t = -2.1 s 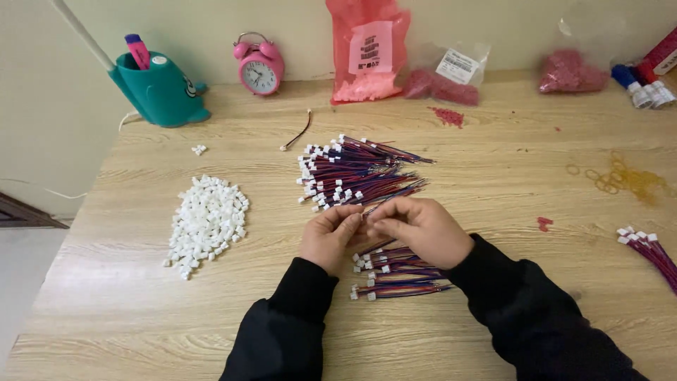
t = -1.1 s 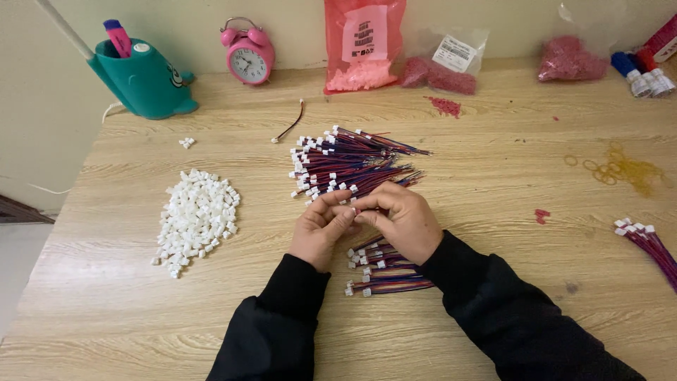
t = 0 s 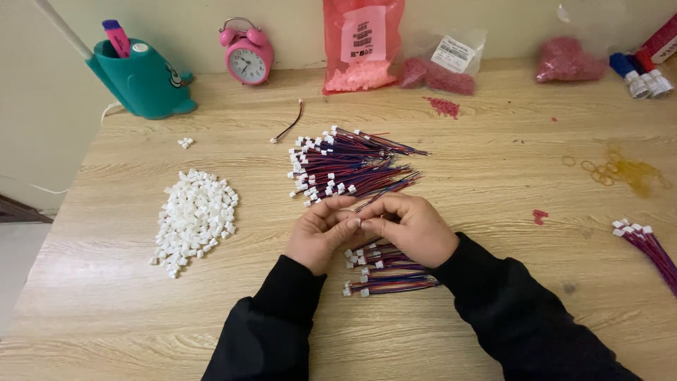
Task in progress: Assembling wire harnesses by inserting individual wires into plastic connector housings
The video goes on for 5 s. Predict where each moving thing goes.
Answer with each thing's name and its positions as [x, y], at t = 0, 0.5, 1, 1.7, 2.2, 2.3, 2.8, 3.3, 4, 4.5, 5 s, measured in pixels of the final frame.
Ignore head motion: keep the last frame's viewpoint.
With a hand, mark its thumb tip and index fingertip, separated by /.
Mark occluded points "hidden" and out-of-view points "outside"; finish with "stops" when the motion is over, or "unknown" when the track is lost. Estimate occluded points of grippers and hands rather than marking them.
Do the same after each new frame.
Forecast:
red and blue wire harness with white connector: [360, 220] [361, 219] [362, 229] [363, 226] [364, 227] [364, 227] [367, 236] [372, 239] [373, 231] [357, 208] [392, 199]
left hand: [357, 221]/[352, 200] [359, 219]/[355, 197] [365, 230]/[359, 204] [358, 223]/[351, 197] [358, 225]/[352, 200] [355, 224]/[350, 201] [367, 239]/[362, 207] [372, 243]/[369, 213] [364, 236]/[358, 205] [340, 224]/[341, 210] [325, 202]/[326, 195]
right hand: [364, 224]/[360, 219] [362, 219]/[360, 215] [364, 234]/[361, 226] [365, 231]/[359, 221] [364, 229]/[358, 218] [363, 230]/[357, 218] [368, 242]/[365, 235] [370, 242]/[369, 234] [381, 227]/[374, 219] [364, 208]/[364, 202] [400, 190]/[396, 174]

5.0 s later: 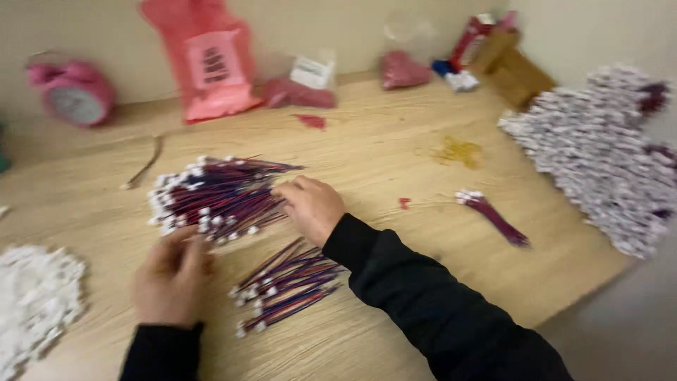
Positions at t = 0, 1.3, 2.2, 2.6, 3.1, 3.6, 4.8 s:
red and blue wire harness with white connector: hidden [263, 234] [267, 236] [270, 230] [230, 243] [231, 243] [256, 260]
small red plastic strip: [404, 202] [342, 216] [386, 205] [402, 201] stops
left hand: [199, 241]/[200, 233] [234, 245]/[232, 235] [232, 247]/[232, 236] [236, 243]/[234, 233] [225, 245]/[221, 230] [227, 247]/[220, 233] [258, 264]/[249, 238]
right hand: [283, 208]/[274, 193] [348, 207]/[343, 204] [371, 190]/[364, 182] [303, 231]/[299, 214] [226, 247]/[218, 241] [224, 247]/[217, 239] [251, 268]/[245, 262]

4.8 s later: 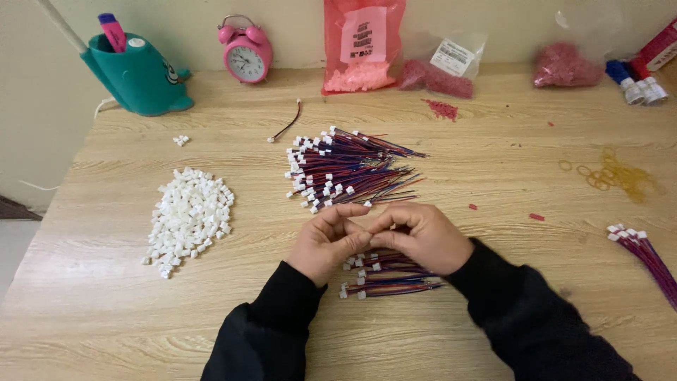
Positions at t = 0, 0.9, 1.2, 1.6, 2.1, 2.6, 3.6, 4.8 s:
red and blue wire harness with white connector: [370, 233] [368, 206] [368, 202] hidden hidden hidden hidden hidden
red and blue wire harness with white connector: hidden hidden hidden hidden [378, 212] [379, 206] [361, 215] [365, 218]
tiny red plastic clip: [473, 206] [473, 206] [473, 206] [473, 206] [467, 207] [458, 187] [354, 214] hidden
left hand: [370, 237]/[365, 211] [344, 220]/[347, 207] [348, 217]/[349, 204] [349, 214]/[351, 207] [337, 206]/[345, 202] [346, 205]/[347, 209] [351, 217]/[347, 209] [350, 217]/[348, 205]
right hand: [368, 239]/[364, 231] [363, 205]/[367, 201] [365, 205]/[367, 197] [352, 215]/[360, 207] [462, 206]/[468, 203] [460, 185]/[462, 192] [355, 216]/[350, 210] [363, 221]/[357, 213]

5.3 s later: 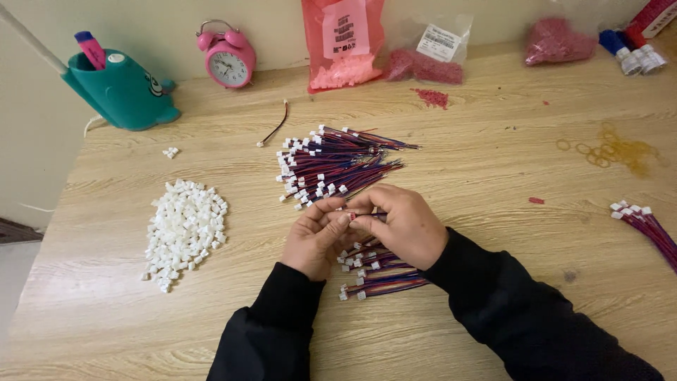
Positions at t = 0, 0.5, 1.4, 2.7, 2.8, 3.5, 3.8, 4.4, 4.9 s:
red and blue wire harness with white connector: [362, 216] [359, 217] [365, 232] [357, 223] [355, 221] [360, 230] [351, 207] [363, 194] [365, 193]
left hand: [348, 215]/[343, 200] [343, 217]/[338, 203] [368, 233]/[366, 211] [351, 228]/[344, 200] [348, 225]/[342, 199] [356, 235]/[351, 211] [329, 225]/[329, 211] [355, 200]/[353, 193] [348, 215]/[346, 210]
right hand: [351, 220]/[349, 209] [348, 221]/[347, 212] [363, 232]/[362, 226] [367, 221]/[361, 218] [363, 224]/[357, 221] [358, 225]/[355, 222] [357, 207]/[364, 199] [368, 192]/[374, 189] [557, 197]/[555, 195]

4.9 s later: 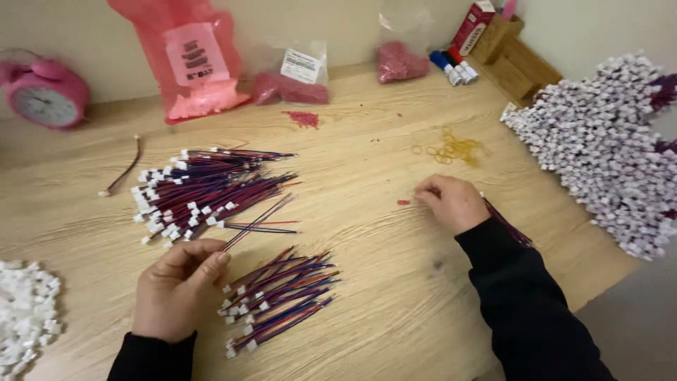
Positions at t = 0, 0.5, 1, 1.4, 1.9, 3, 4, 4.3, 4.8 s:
red and blue wire harness with white connector: [252, 225] [266, 233] [256, 236] [240, 240] [225, 245] [226, 264] [229, 239] hidden hidden
red and blue wire harness with white connector: hidden hidden hidden hidden hidden hidden hidden [258, 238] [243, 251]
small red plastic strip: [403, 202] [398, 198] [389, 200] [382, 202] stops
left hand: [226, 256]/[222, 251] [231, 254]/[235, 244] [226, 249]/[225, 236] [229, 245]/[227, 234] [218, 246]/[214, 232] [226, 267]/[216, 237] [212, 247]/[206, 230] [216, 253]/[210, 243] [219, 254]/[222, 244]
right hand: [419, 194]/[418, 193] [400, 198]/[398, 196] [391, 184]/[384, 177] [257, 237]/[248, 232] [217, 250]/[211, 246] [222, 271]/[218, 265] [242, 240]/[253, 232] [306, 210]/[309, 203] [383, 197]/[385, 197]

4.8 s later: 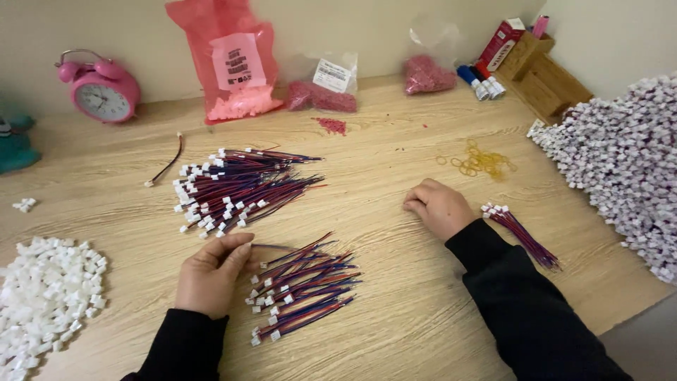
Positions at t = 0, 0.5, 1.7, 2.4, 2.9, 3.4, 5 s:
red and blue wire harness with white connector: [270, 247] [290, 238] [254, 249] [261, 253] [257, 214] [264, 206] hidden
small red plastic strip: [406, 205] [325, 211] [237, 254] hidden hidden hidden hidden
left hand: [248, 248]/[251, 238] [259, 246]/[259, 237] [249, 247]/[242, 229] [266, 255]/[261, 233] stops
right hand: [405, 205]/[407, 205] [338, 217]/[331, 209] [243, 255]/[237, 248] [254, 264]/[253, 254] [268, 215]/[265, 208] [266, 199]/[267, 196] [445, 96]/[451, 93]

